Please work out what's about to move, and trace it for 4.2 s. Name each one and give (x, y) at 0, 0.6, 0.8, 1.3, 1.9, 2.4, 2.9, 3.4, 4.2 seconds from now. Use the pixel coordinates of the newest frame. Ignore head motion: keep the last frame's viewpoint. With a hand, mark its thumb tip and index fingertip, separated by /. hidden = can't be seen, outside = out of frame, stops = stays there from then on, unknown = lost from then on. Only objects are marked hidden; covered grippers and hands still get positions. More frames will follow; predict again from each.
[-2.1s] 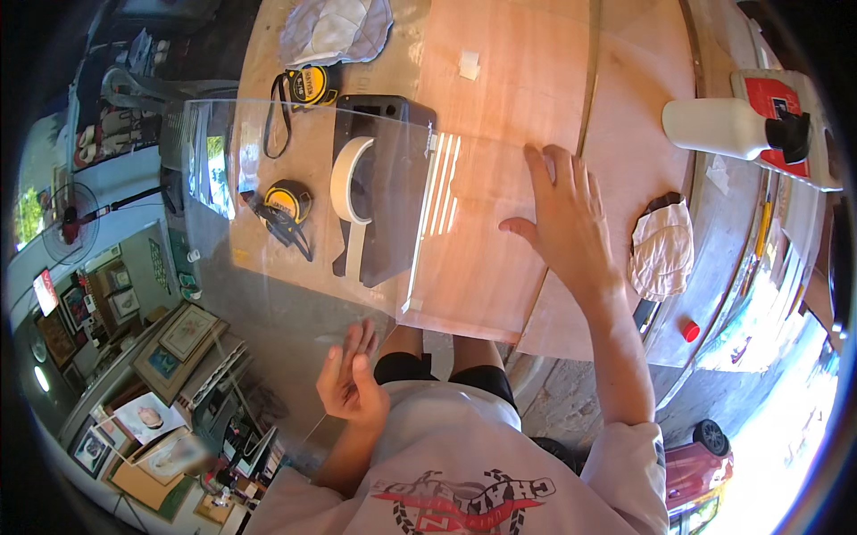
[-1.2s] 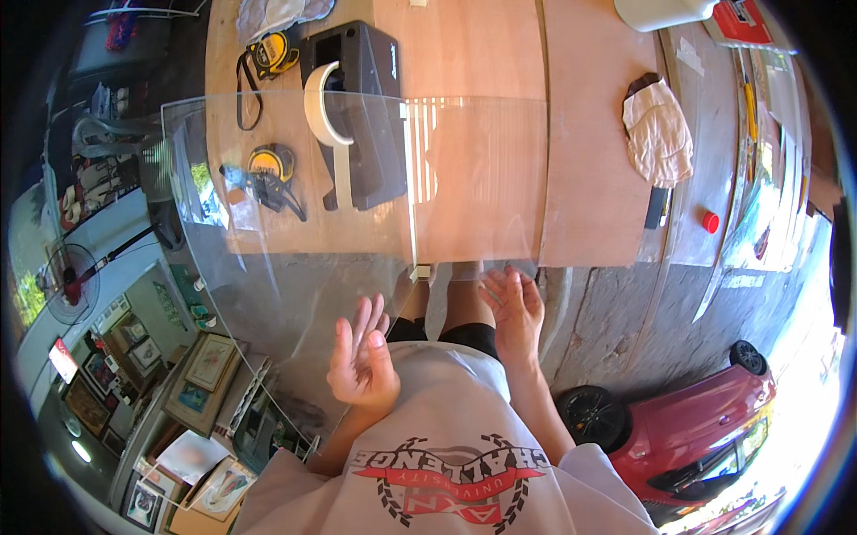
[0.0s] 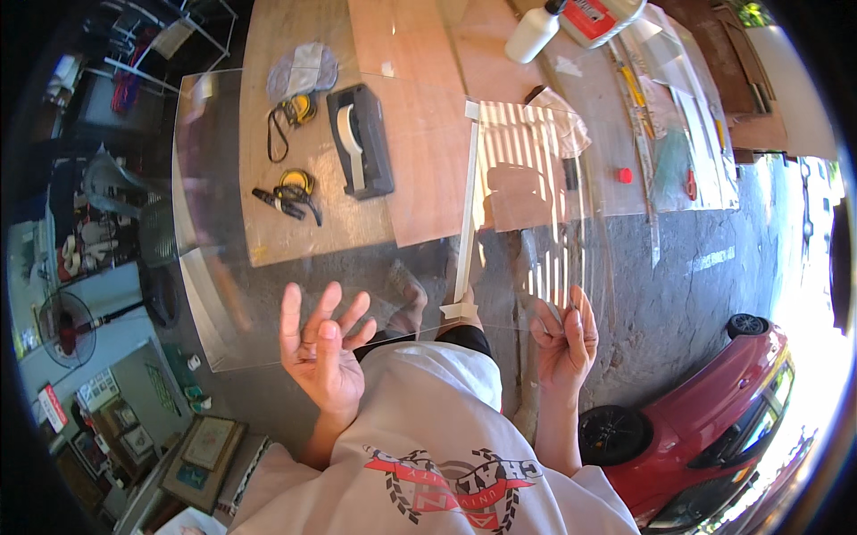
clear glass panes joined with masking tape: (408, 207) (478, 106) (489, 86) (504, 54) (547, 72) (550, 101) (534, 119) (511, 112) (496, 164)
left hand: (324, 327)/(290, 285) (292, 290)/(248, 224) (296, 285)/(245, 219) (309, 257)/(246, 199) (359, 212)/(296, 154) (397, 136)/(348, 96) (390, 139)/(358, 111) (414, 162)/(369, 134) (426, 174)/(413, 151)
right hand: (578, 318)/(574, 289) (653, 288)/(650, 250) (665, 284)/(664, 244) (670, 272)/(679, 223) (697, 220)/(697, 171) (675, 108)/(662, 87) (661, 71)/(647, 57) (632, 74)/(615, 56) (558, 220)/(576, 198)

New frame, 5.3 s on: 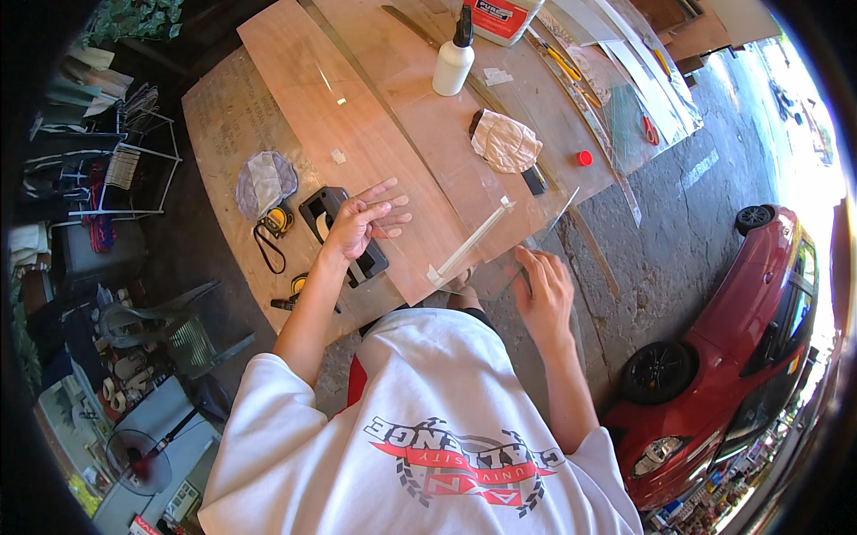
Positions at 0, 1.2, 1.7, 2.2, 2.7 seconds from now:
clear glass panes joined with masking tape: (435, 227) (440, 210) (460, 203) (471, 201) (484, 197)
left hand: (387, 205)/(394, 182) (430, 140)/(429, 140) (440, 124)/(436, 128) (468, 139)/(456, 139) (494, 119)/(461, 133)
right hand: (509, 275)/(518, 248) (534, 260)/(529, 258) (536, 243)/(535, 244) (536, 233)/(530, 228) (553, 234)/(548, 224)

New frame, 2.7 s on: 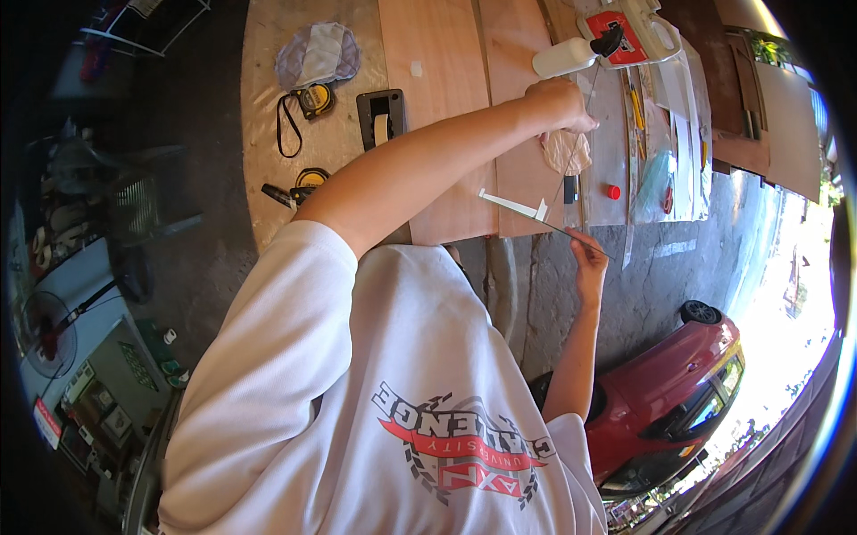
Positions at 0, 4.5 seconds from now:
left hand: (593, 127)/(552, 117) (358, 285)/(359, 287)
right hand: (572, 242)/(571, 232) (801, 368)/(787, 250)

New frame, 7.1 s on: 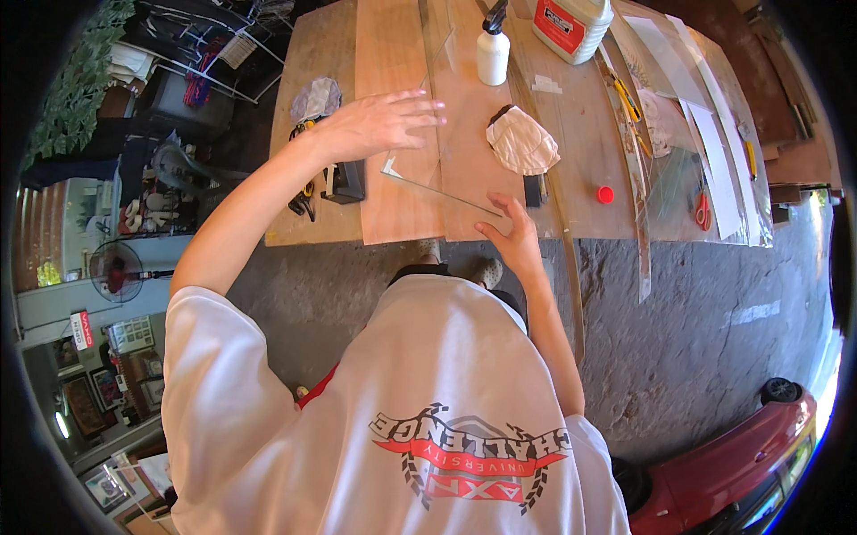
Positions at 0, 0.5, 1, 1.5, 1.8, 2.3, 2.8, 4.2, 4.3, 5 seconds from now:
clear glass panes joined with masking tape: (418, 154) (425, 140) (475, 99) (444, 87) (435, 82) (427, 93) (415, 120) (393, 74) (392, 72) (402, 94)
left hand: (399, 142)/(414, 142) (404, 126)/(402, 129) (422, 67)/(419, 60) (389, 68)/(384, 70) (378, 68)/(371, 71) (370, 83)/(364, 83) (357, 106)/(356, 102) (333, 79)/(333, 88) (329, 79)/(330, 88) (308, 99)/(309, 106)
right hand: (480, 225)/(493, 197) (497, 210)/(498, 205) (619, 128)/(614, 134) (631, 93)/(626, 107) (626, 92)/(622, 102) (633, 97)/(627, 109) (631, 84)/(627, 104) (598, 79)/(597, 94) (600, 77)/(599, 92) (708, 60)/(701, 69)

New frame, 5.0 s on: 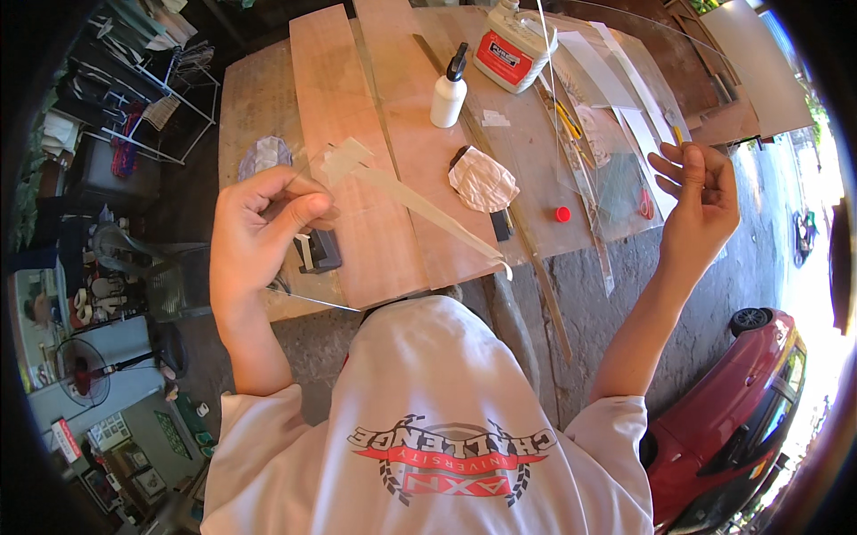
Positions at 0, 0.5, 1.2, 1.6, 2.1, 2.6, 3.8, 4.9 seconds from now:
clear glass panes joined with masking tape: (462, 201) (393, 231) (404, 256) (357, 279) (335, 307) (384, 259) (416, 220) (416, 193)
left hand: (329, 196)/(324, 200) (251, 234)/(248, 235) (284, 255)/(285, 249) (230, 273)/(231, 271) (214, 304)/(213, 295) (290, 244)/(278, 228) (463, 177)/(461, 178) (389, 226)/(394, 219)
right hand: (691, 144)/(681, 145) (590, 167)/(585, 172) (562, 157)/(554, 163) (508, 179)/(500, 184) (473, 207)/(470, 210) (472, 222)/(473, 221) (438, 233)/(443, 219) (485, 192)/(460, 194)

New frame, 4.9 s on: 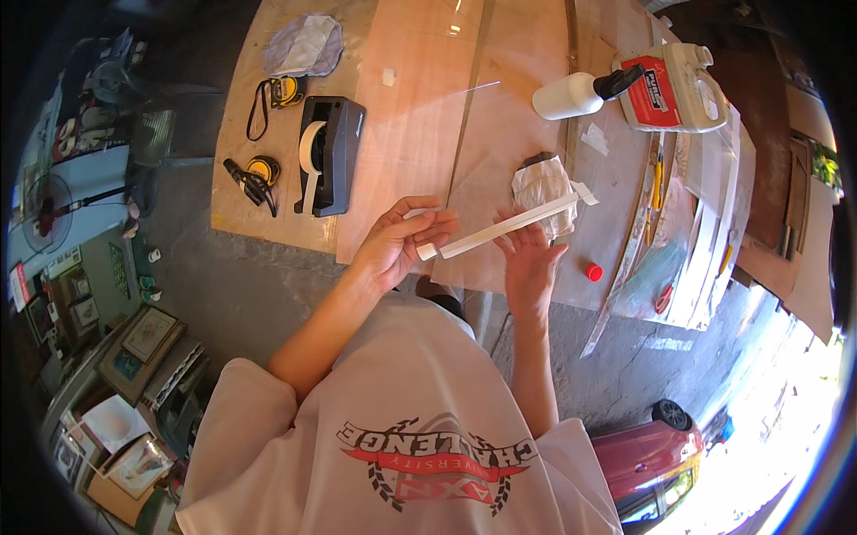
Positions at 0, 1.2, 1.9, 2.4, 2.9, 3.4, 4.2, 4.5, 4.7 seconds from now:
clear glass panes joined with masking tape: (475, 187) (491, 181) (477, 212) (467, 209) (467, 215) (464, 224) (473, 221) (476, 227) (480, 226)
left hand: (425, 213)/(434, 202) (359, 186)/(380, 168) (378, 214)/(394, 203) (375, 201)/(390, 189) (380, 207)/(394, 196) (379, 217)/(395, 202) stops
right hand: (550, 234)/(522, 214) (556, 232)/(558, 228) (534, 250)/(537, 243) (532, 252)/(531, 244) (533, 255)/(537, 236) (533, 269)/(548, 242) (544, 265)/(554, 244) (548, 260)/(556, 245) (551, 260)/(554, 245)

